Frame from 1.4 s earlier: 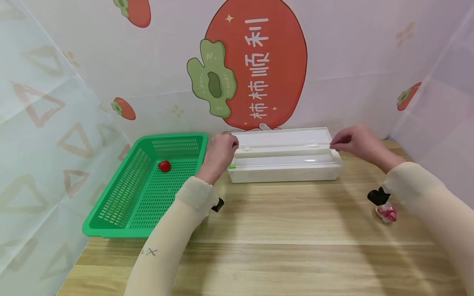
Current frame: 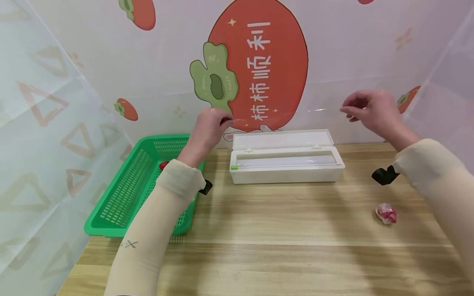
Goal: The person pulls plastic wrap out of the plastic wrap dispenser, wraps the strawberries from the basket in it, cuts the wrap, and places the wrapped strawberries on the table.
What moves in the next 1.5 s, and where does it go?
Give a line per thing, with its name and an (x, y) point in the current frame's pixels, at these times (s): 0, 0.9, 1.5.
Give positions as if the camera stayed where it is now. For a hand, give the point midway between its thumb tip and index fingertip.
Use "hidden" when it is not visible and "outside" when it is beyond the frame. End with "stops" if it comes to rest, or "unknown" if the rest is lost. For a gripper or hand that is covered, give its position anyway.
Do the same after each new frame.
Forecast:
clear plastic wrap sheet: (287, 136) (290, 115) (295, 100)
left hand: (231, 122) (227, 81) (221, 55)
right hand: (340, 110) (364, 69) (386, 38)

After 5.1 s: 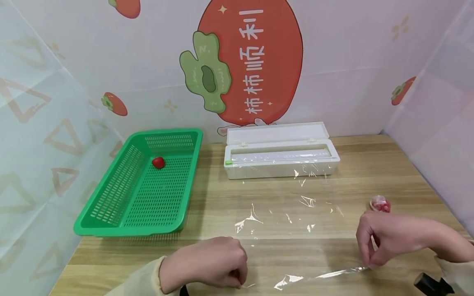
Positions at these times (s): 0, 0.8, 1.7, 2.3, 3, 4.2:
left hand: (234, 288) (231, 282) (232, 288) (231, 289) (231, 288) outside

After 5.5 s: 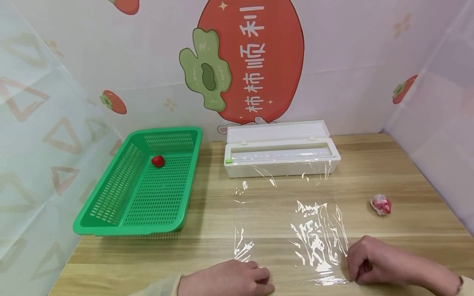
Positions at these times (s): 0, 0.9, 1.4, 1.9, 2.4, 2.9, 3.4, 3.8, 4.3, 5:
red strawberry: (159, 161) (159, 161) (159, 161) (159, 161) (159, 161) (161, 160) (164, 164) (164, 158) (172, 146) (212, 162)
left hand: outside (221, 281) (176, 168) (158, 148) (160, 156) (162, 162) (163, 167) (163, 164) (175, 149) (214, 168)

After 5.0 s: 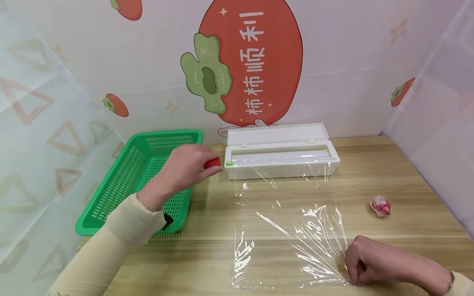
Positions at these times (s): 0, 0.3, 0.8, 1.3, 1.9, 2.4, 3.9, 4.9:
clear plastic wrap sheet: (287, 224) (286, 224) (287, 224) (287, 214) (287, 219) stops
red strawberry: (213, 164) (237, 181) (272, 209) (292, 243) (291, 253) (289, 256) stops
left hand: (215, 169) (244, 188) (277, 215) (290, 248) (290, 259) (288, 263) (292, 264) (292, 267)
right hand: (357, 282) (357, 281) (356, 280) (356, 281) (357, 281) (356, 280) (358, 281) (328, 293)

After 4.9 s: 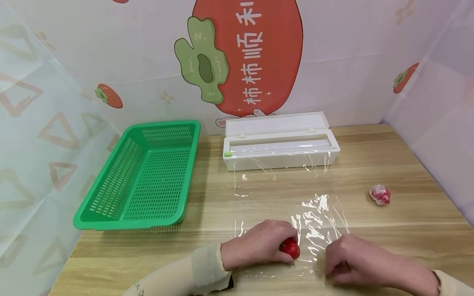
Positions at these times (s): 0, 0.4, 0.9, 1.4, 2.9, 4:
right hand: (328, 282) (311, 282) (305, 282) (301, 276) (295, 264) (295, 253)

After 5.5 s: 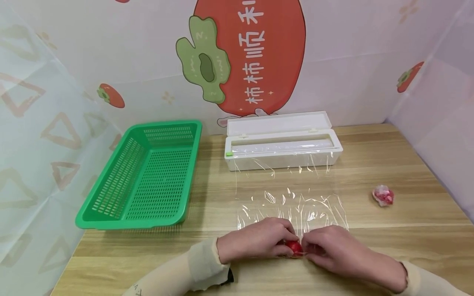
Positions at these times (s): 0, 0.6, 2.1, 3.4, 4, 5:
clear plastic wrap sheet: (289, 206) (289, 206) (289, 203) (290, 201) (289, 198) (287, 193)
red strawberry: (294, 247) (294, 248) (294, 245) (293, 239) (297, 233) (291, 228)
left hand: (293, 253) (293, 254) (294, 247) (288, 232) (289, 243) (287, 231)
right hand: (303, 257) (338, 261) (294, 254) (289, 244) (287, 239) (289, 232)

